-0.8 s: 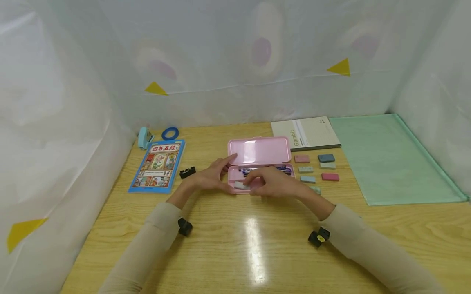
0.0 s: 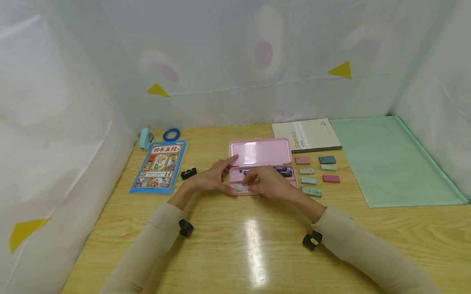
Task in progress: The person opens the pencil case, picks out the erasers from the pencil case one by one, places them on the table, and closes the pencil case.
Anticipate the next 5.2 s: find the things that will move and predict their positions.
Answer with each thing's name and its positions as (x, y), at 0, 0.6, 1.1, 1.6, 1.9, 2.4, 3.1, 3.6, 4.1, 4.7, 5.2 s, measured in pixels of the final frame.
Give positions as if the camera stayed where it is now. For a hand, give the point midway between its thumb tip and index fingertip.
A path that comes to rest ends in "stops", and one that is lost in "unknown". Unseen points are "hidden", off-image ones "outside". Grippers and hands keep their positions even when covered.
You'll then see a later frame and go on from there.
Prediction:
pink pencil case: (262, 167) (262, 167) (262, 167) (262, 167) (262, 167) (262, 167) (262, 167) (262, 167) (263, 178) stops
white eraser: (242, 188) (251, 186) (289, 176) (330, 181) (335, 193) stops
left hand: (240, 174) (240, 173) (239, 173) (240, 173) (240, 173) (239, 173) (236, 173) (235, 182) stops
right hand: (248, 187) (258, 182) (298, 174) (338, 178) (342, 189) (339, 177) (297, 142) (293, 132) (279, 154) (262, 180) (261, 183)

